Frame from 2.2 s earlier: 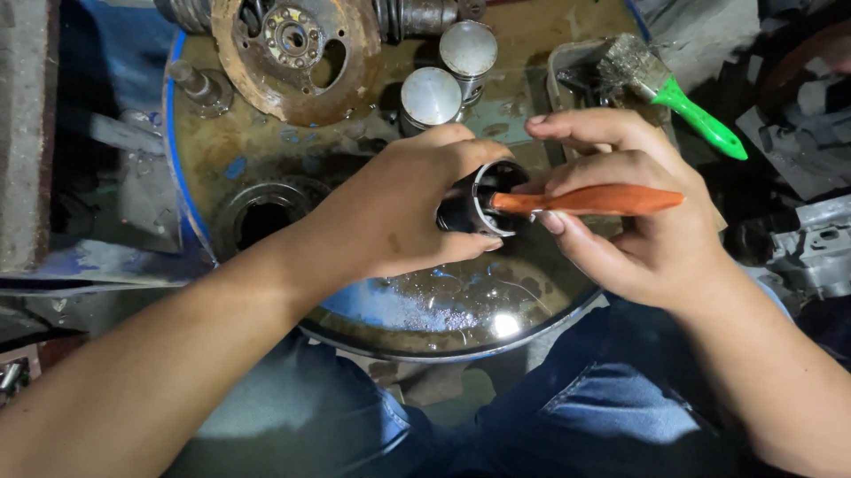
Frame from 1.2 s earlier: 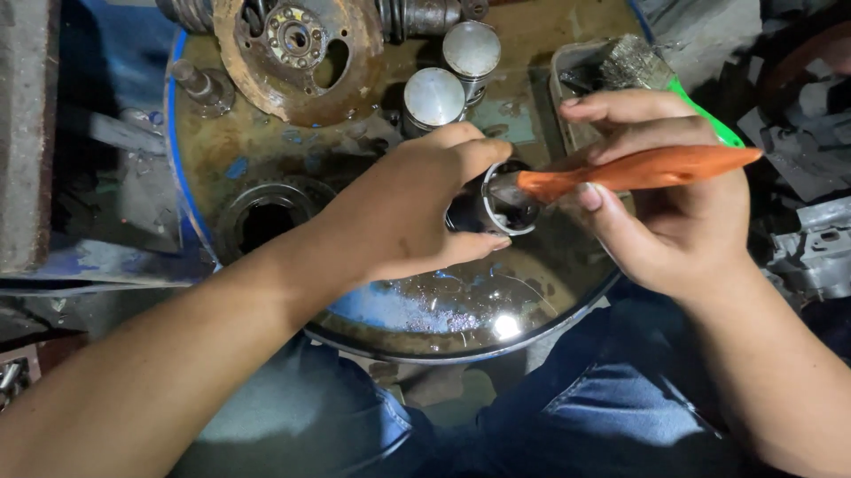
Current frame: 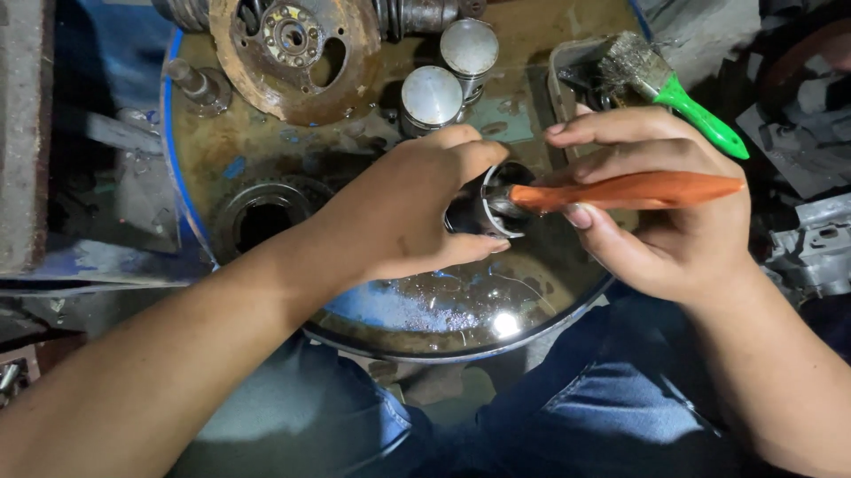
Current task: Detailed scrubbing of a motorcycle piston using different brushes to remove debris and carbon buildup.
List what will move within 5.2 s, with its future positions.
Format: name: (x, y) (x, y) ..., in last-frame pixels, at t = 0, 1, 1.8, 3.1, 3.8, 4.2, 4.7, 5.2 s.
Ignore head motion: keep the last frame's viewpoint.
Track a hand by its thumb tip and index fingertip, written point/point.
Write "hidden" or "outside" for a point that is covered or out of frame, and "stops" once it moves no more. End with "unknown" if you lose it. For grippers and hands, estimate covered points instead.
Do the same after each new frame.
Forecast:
dark metal piston: (492, 200) (489, 199) (491, 204) (486, 213) (495, 203) (494, 210) (499, 217) (500, 220)
orange-handled paintbrush: (612, 193) (580, 199) (571, 206) (599, 226) (587, 214) (584, 216) (601, 229) (630, 208)
left hand: (503, 247)/(506, 158) (499, 243)/(503, 156) (498, 248)/(514, 157) (476, 249)/(513, 165) (498, 245)/(517, 156) (498, 255)/(519, 157) (498, 261)/(520, 169) (501, 263)/(515, 170)
right hand: (576, 206)/(584, 174) (547, 212)/(549, 185) (549, 216)/(538, 188) (573, 237)/(564, 204) (566, 224)/(558, 196) (565, 228)/(561, 202) (578, 241)/(567, 226) (596, 222)/(600, 191)

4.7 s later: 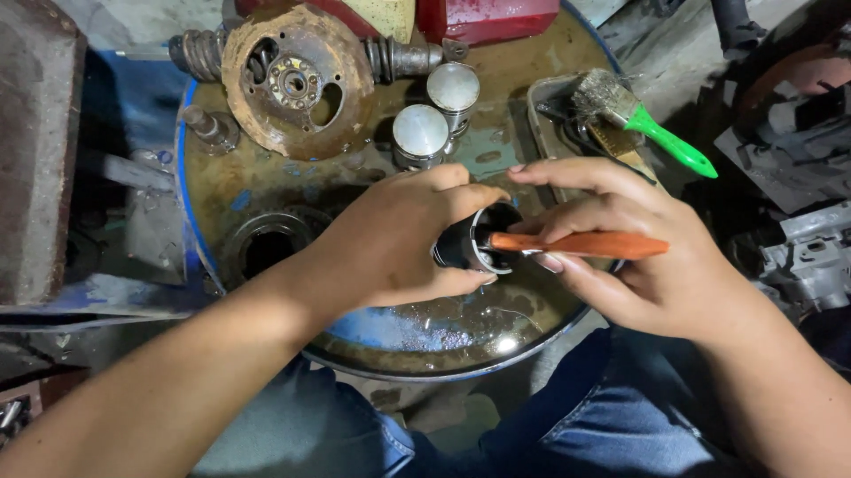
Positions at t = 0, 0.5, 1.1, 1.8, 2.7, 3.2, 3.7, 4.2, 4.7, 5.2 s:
dark metal piston: (484, 239) (485, 241) (481, 232) (466, 255) (460, 249) (461, 252) (466, 253) (463, 256) stops
orange-handled paintbrush: (572, 244) (592, 224) (564, 250) (567, 212) (542, 266) (527, 271) (550, 258) (532, 273) (530, 274) (530, 263)
left hand: (485, 280)/(502, 194) (487, 281)/(497, 195) (486, 272)/(503, 192) (464, 294)/(467, 216) (463, 290)/(464, 205) (449, 285)/(462, 209) (465, 286)/(474, 210) (461, 294)/(467, 215) (457, 288)/(464, 215) (455, 287)/(458, 212)
right hand: (551, 256)/(542, 243) (565, 238)/(565, 210) (550, 262)/(536, 242) (536, 230)/(532, 197) (526, 281)/(517, 254) (501, 282)/(498, 264) (527, 275)/(518, 250) (508, 286)/(504, 270) (507, 289)/(503, 267) (505, 277)/(502, 254)

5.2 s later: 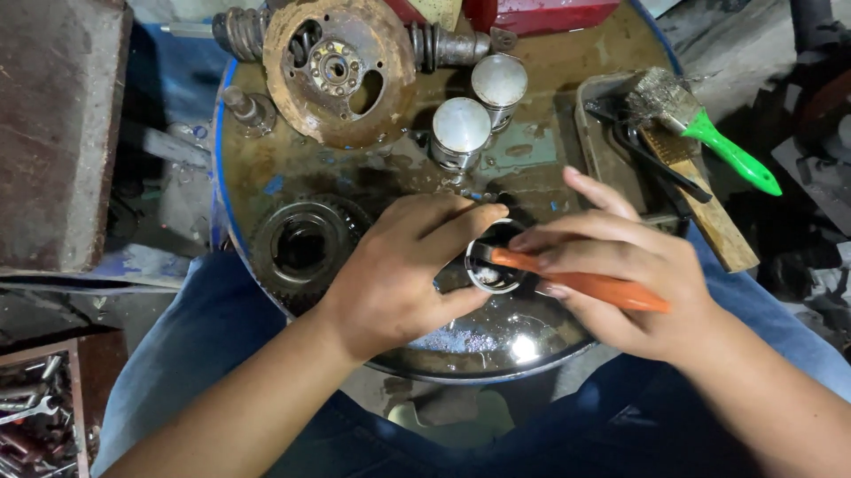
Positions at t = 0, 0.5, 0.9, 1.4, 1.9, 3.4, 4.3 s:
orange-handled paintbrush: (572, 279) (587, 266) (563, 271) (567, 287) (572, 287) (597, 286) (560, 284)
right hand: (543, 290)/(542, 267) (562, 280)/(560, 255) (543, 284)/(533, 262) (540, 306)/(533, 277) (539, 299)/(540, 274) (561, 303)/(561, 280) (534, 301)/(534, 274)

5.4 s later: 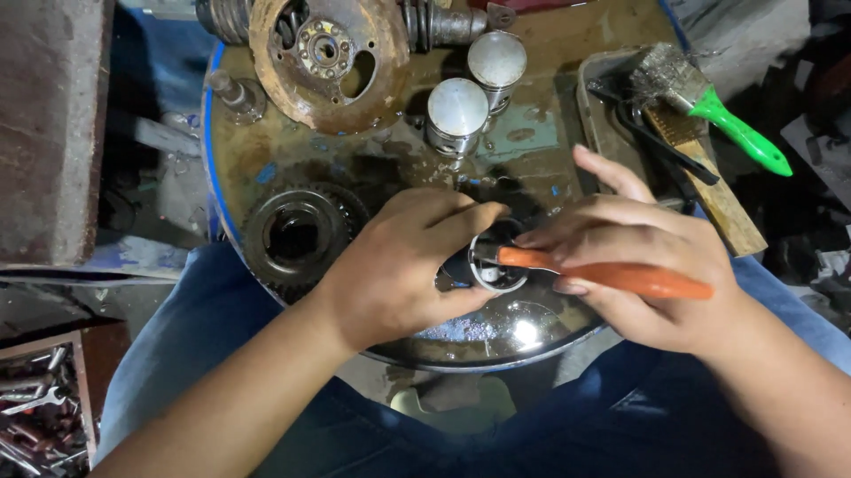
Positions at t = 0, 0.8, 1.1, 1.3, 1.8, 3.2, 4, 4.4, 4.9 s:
orange-handled paintbrush: (594, 272) (564, 269) (572, 269) (583, 259) (573, 254) (570, 256) (574, 270) (598, 274) (579, 281)
right hand: (564, 289)/(561, 265) (540, 283)/(538, 263) (554, 286)/(545, 262) (558, 279)/(557, 251) (552, 275)/(547, 243) (552, 276)/(550, 250) (556, 290)/(544, 277) (566, 293)/(561, 278) (549, 298)/(546, 272)

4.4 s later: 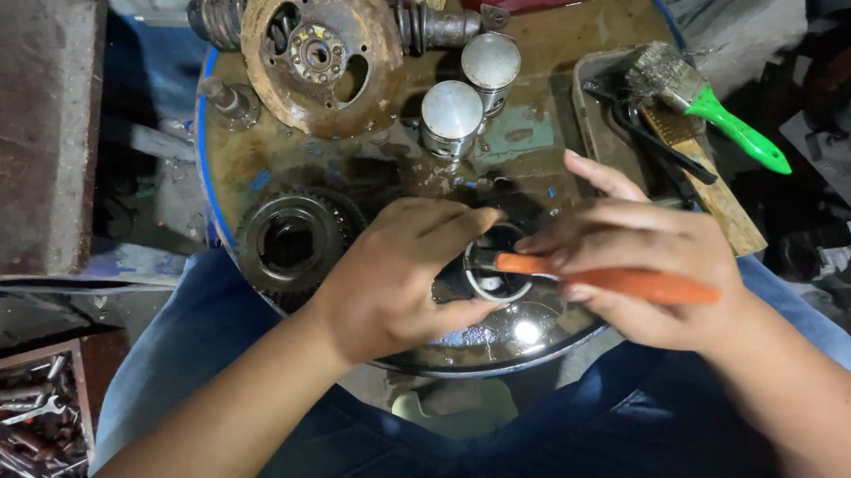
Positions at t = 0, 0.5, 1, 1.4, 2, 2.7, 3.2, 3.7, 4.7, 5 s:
dark metal piston: (492, 266) (489, 265) (490, 264) (493, 263) (497, 265) (480, 238) (451, 234) (451, 233) (473, 262) (486, 284)
orange-handled paintbrush: (596, 278) (580, 285) (578, 284) (576, 303) (611, 280) (740, 144) (628, 184) (594, 188) stops
black toothbrush: (660, 142) (660, 142) (660, 142) (660, 142) (660, 142) (660, 142) (660, 142) (662, 152) (703, 119) (682, 220)
left hand: (498, 310)/(496, 219) (497, 308)/(500, 216) (497, 307)/(497, 217) (496, 304)/(501, 218) (499, 311)/(498, 217) (490, 283)/(473, 190) (473, 281)/(448, 193) (469, 272)/(447, 186) (489, 306)/(482, 239) (498, 329)/(498, 254)
right hand: (563, 298)/(558, 282) (545, 303)/(542, 277) (543, 298)/(540, 272) (544, 309)/(543, 281) (573, 292)/(564, 267) (797, 147)/(797, 98) (632, 183)/(635, 178) (661, 184)/(691, 148) (825, 151)/(777, 148) (762, 184)/(743, 190)

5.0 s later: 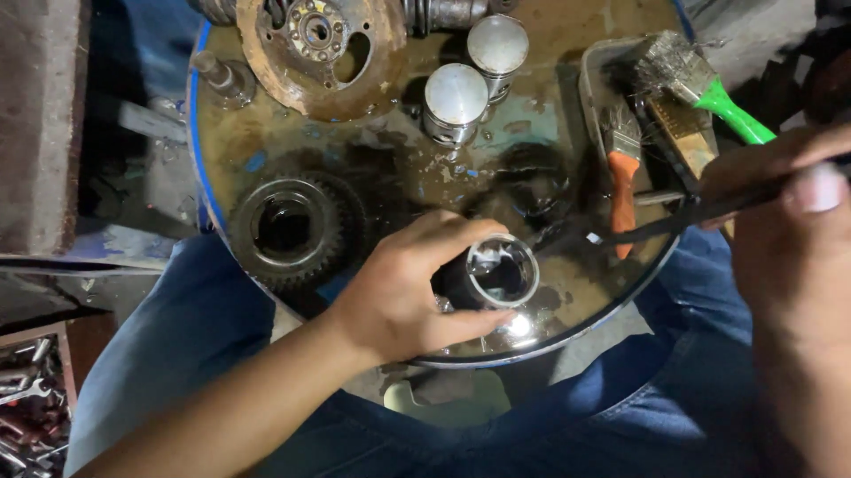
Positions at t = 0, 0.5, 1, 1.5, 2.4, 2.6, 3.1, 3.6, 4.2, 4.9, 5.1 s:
dark metal piston: (495, 274) (502, 284) (500, 262) (501, 229) (498, 216) (495, 225) (496, 220) (492, 225) (491, 228) (486, 227) (485, 237)
black toothbrush: (698, 212) (601, 271) (557, 273) (620, 211) (612, 225) (563, 241) (598, 244) (570, 253) (574, 252) (582, 252) (554, 260)
left hand: (505, 319)/(507, 243) (512, 329)/(506, 242) (508, 307)/(498, 221) (514, 278)/(504, 193) (510, 261)/(501, 179) (506, 268)/(499, 189) (506, 260)/(508, 189) (501, 261)/(500, 192) (500, 264)/(500, 192) (494, 268)/(495, 195) (493, 272)/(495, 199)
right hand: (778, 179)/(755, 185) (614, 278)/(593, 261) (591, 269)/(571, 252) (628, 203)/(604, 190) (625, 220)/(599, 203) (584, 234)/(561, 223) (610, 243)/(585, 223) (606, 256)/(581, 230) (616, 248)/(581, 227) (615, 254)/(587, 227) (596, 257)/(568, 234)

